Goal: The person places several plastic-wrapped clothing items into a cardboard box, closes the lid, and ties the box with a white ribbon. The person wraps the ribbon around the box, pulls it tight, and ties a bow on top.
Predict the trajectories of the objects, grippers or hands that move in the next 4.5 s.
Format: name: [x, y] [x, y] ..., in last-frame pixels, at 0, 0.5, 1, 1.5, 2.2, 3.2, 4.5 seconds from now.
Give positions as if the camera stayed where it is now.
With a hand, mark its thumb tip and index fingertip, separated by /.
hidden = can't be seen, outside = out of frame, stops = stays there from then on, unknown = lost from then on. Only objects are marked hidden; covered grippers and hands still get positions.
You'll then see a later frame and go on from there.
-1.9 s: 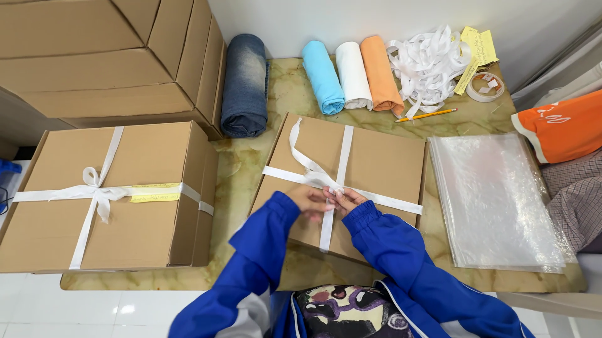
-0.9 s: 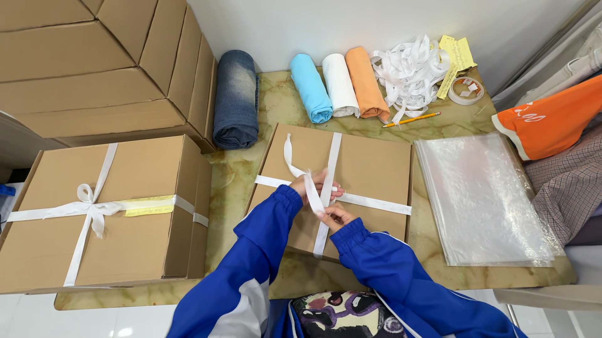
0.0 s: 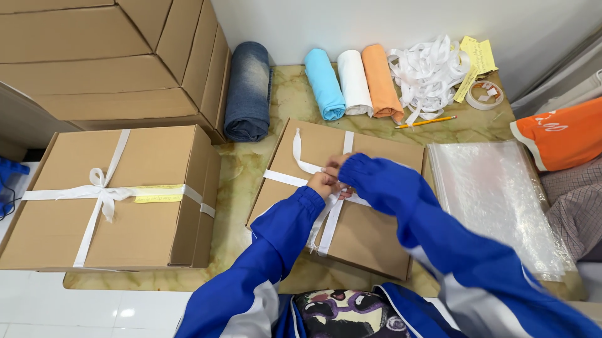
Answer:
left hand: [348, 186]/[349, 185] [345, 182]/[347, 183] [347, 183]/[347, 186] [349, 183]/[350, 186] [342, 178]/[344, 180] [336, 176]/[339, 177] [343, 175]/[345, 181]
right hand: [336, 190]/[331, 159] [347, 138]/[349, 130] [353, 146]/[353, 133] [344, 177]/[339, 167] [343, 161]/[339, 148] [367, 125]/[369, 116] [342, 174]/[340, 176]

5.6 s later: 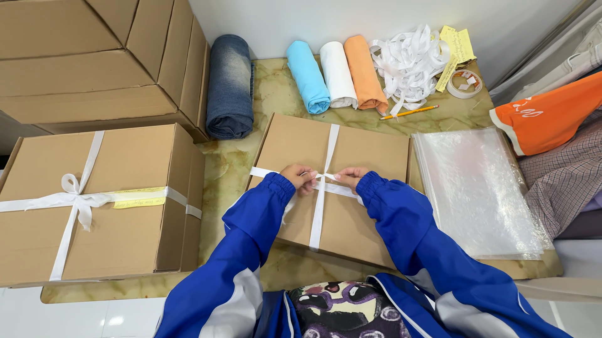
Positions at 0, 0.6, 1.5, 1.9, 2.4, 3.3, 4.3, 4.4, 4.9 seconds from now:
white ribbon: [323, 180] [326, 179] [326, 174] [330, 176] [336, 179] [340, 175] [331, 180] [331, 181] [331, 186]
left hand: [317, 175]/[318, 182] [321, 174]/[322, 182] [321, 172]/[319, 176] [340, 178]/[341, 176] [345, 180]/[332, 172] [341, 175]/[336, 161] [267, 158]/[273, 163] [265, 158]/[269, 165] [258, 171]/[259, 174]
right hand: [335, 177]/[334, 176] [336, 172]/[335, 174] [331, 163]/[331, 165] [331, 165]/[331, 165] [338, 162]/[339, 166] [340, 161]/[341, 166] [346, 179]/[351, 179] [344, 180]/[350, 180] [344, 188]/[342, 178]

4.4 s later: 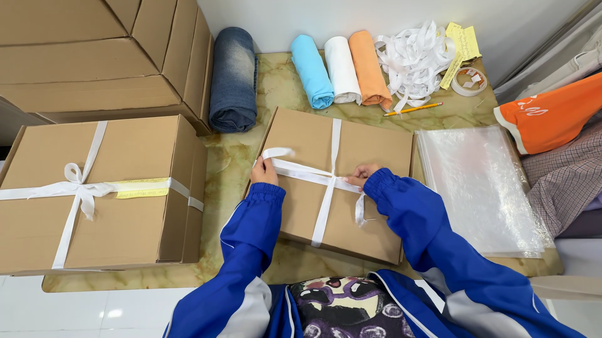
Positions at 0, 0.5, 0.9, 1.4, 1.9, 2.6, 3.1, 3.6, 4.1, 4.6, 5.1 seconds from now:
brown cardboard box: [331, 182] [333, 184] [334, 186] [337, 189] stops
white ribbon: [332, 179] [332, 184] [328, 186] [335, 188] [335, 195] stops
left hand: [266, 155]/[269, 163] [259, 168]/[260, 172] [251, 169]/[251, 173] [248, 168]/[251, 171] [248, 193]/[251, 198] [246, 192]/[253, 194] [250, 184]/[251, 183] [251, 182]/[254, 186] [296, 162]/[296, 148] [332, 132]/[331, 130] [337, 127]/[334, 119]
right hand: [345, 179]/[351, 179] [345, 186]/[343, 177] [343, 188]/[338, 171] [356, 184]/[352, 176] [354, 196]/[343, 191] [353, 199]/[339, 198] [359, 192]/[351, 183] [350, 194]/[337, 193] stops

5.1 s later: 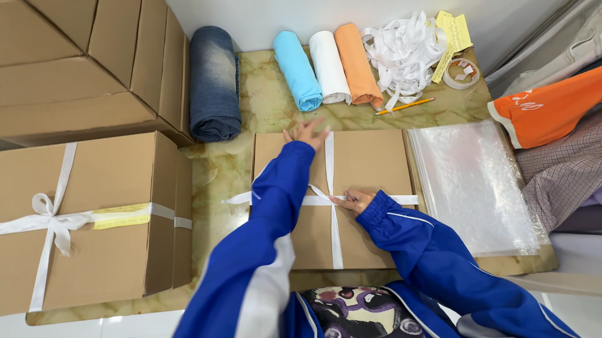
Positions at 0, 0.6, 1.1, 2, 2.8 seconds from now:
left hand: [328, 130]/[324, 121] [326, 138]/[324, 129] [333, 132]/[329, 122] [309, 193]/[304, 193] [317, 207]/[323, 207]

